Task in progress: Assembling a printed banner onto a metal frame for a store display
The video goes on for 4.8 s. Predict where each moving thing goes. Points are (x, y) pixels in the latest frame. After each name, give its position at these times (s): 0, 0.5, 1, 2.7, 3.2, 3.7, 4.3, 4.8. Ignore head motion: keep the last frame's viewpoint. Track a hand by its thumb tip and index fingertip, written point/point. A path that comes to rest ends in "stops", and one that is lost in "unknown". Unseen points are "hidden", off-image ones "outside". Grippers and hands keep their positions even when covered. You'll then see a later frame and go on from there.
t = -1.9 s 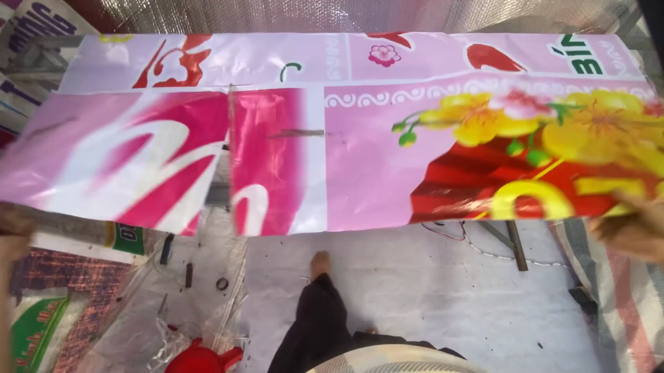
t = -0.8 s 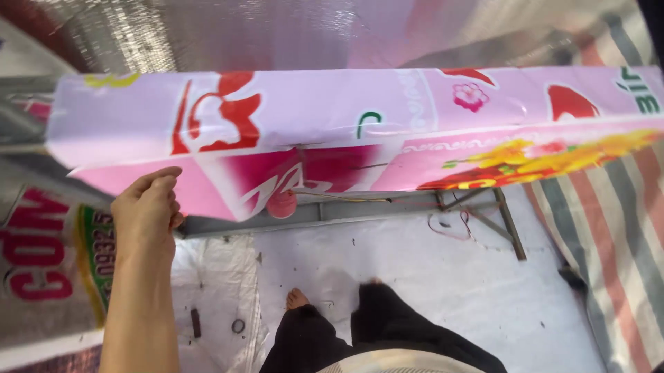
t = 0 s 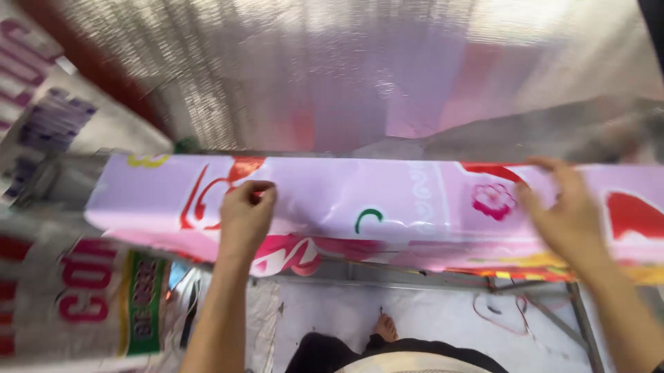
pink floral printed banner: (405, 223) (391, 224) (373, 213) (353, 222) (376, 235) (344, 224) (350, 227) (345, 218)
left hand: (267, 191)/(270, 188) (133, 203)/(136, 195) (109, 158)/(109, 171) (50, 96)/(31, 112) (123, 140)/(122, 155) (130, 139)/(123, 138) (200, 162)/(189, 151) (199, 160)/(189, 157)
right hand: (524, 179)/(530, 159) (410, 215)/(418, 183) (431, 197)/(466, 185) (434, 161)/(433, 183) (342, 183)/(362, 160) (344, 183)/(365, 163) (341, 186)/(365, 165) (346, 180)/(368, 163)

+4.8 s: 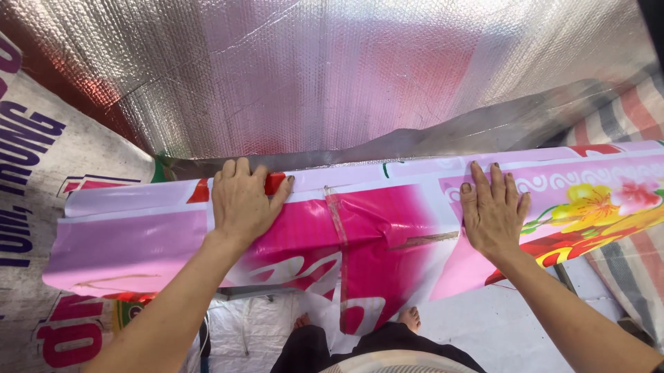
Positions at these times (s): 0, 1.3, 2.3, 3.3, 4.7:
pink floral printed banner: (431, 223) (479, 223) (488, 232) (481, 231) (481, 218)
left hand: (290, 181)/(265, 179) (436, 218)/(422, 211) (450, 215)/(415, 208) (439, 199)/(418, 194) (451, 188)/(408, 177)

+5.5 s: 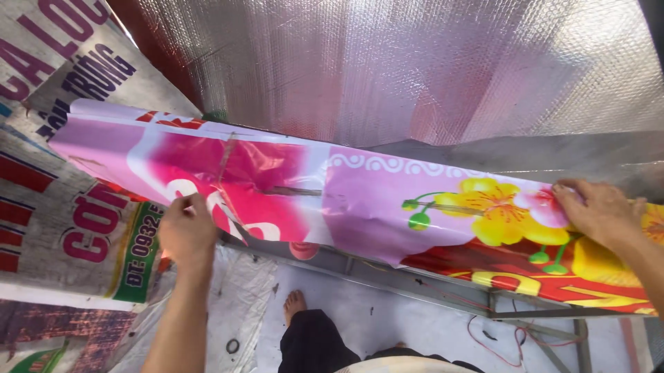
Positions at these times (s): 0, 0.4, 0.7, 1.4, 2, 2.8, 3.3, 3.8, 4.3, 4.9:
pink floral printed banner: (332, 199) (306, 190) (280, 177) (284, 176) (274, 175) (275, 179) (296, 175) (287, 176) (276, 172) (283, 177)
left hand: (194, 192)/(193, 195) (55, 141)/(59, 144) (81, 122)/(71, 128) (83, 118)/(76, 123) (76, 114)/(74, 111) (71, 74)/(73, 81) (114, 64)/(101, 60) (110, 94)/(97, 108) (90, 96)/(78, 99) (105, 96)/(102, 101)
right hand: (552, 184)/(559, 184) (352, 144)/(365, 122) (298, 153)/(321, 135) (327, 147)/(344, 149) (328, 148)/(345, 150) (340, 142)/(350, 153) (349, 126)/(364, 129) (315, 143)/(333, 136) (314, 138)/(332, 141) (318, 138)/(337, 151)

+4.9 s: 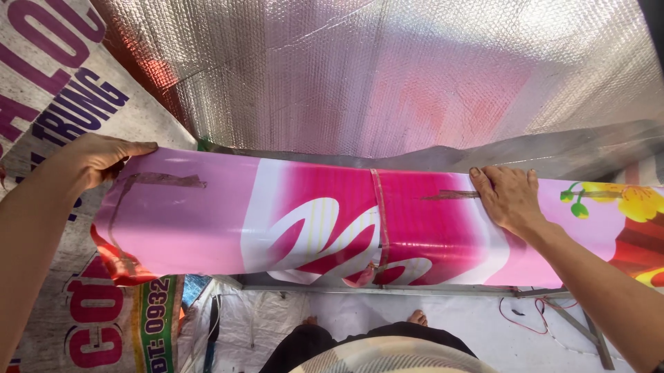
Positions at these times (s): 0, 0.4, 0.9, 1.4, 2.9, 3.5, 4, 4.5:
left hand: (156, 149)/(143, 155) (165, 130)/(127, 139) (147, 166)/(135, 154) (128, 196)/(108, 193) (131, 180)/(109, 187) (139, 145)/(122, 152) (131, 147)/(122, 153) (129, 151)/(113, 162)
right hand: (472, 174)/(478, 182) (472, 167)/(482, 188) (474, 168)/(482, 184) (474, 169)/(484, 185) (476, 163)/(491, 190) (473, 149)/(473, 175) (489, 180)/(492, 168) (486, 182)/(489, 173)

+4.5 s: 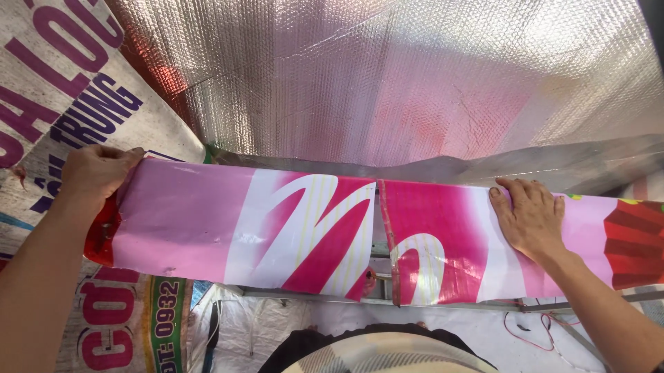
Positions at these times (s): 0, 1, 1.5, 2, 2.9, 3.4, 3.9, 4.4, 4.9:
pink floral printed banner: (462, 243) (469, 244) (460, 242) (459, 243) (464, 244) (468, 235) (462, 239) (485, 239) (539, 235)
left hand: (145, 153)/(129, 164) (201, 167)/(172, 153) (120, 247)/(120, 261) (117, 241)/(112, 255) (179, 198)/(126, 186) (184, 272)/(177, 273) (354, 228)/(355, 219) (514, 226)/(513, 201) (529, 227)/(530, 204)
right hand: (495, 191)/(498, 182) (499, 192)/(505, 181) (514, 182)/(509, 181) (509, 183)/(515, 184) (513, 192)/(510, 183) (511, 192)/(509, 182) (515, 194)/(511, 182) (557, 190)/(551, 173) outside

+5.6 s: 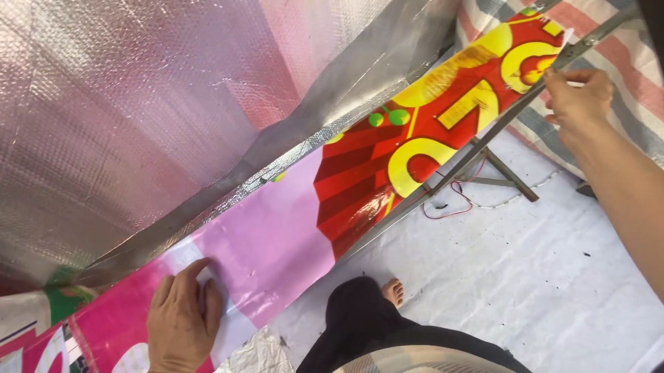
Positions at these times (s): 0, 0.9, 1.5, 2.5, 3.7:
pink floral printed banner: (275, 243) (318, 200) (330, 195) (420, 96) (437, 102)
left hand: (209, 284)/(210, 261) (208, 283)/(207, 266) (205, 284)/(204, 266) (552, 85)/(555, 33) (582, 57)/(591, 22)
right hand: (552, 68)/(573, 77) (549, 51)/(560, 60) (559, 45)/(566, 55) (575, 35)/(572, 45) (591, 30)/(590, 38)

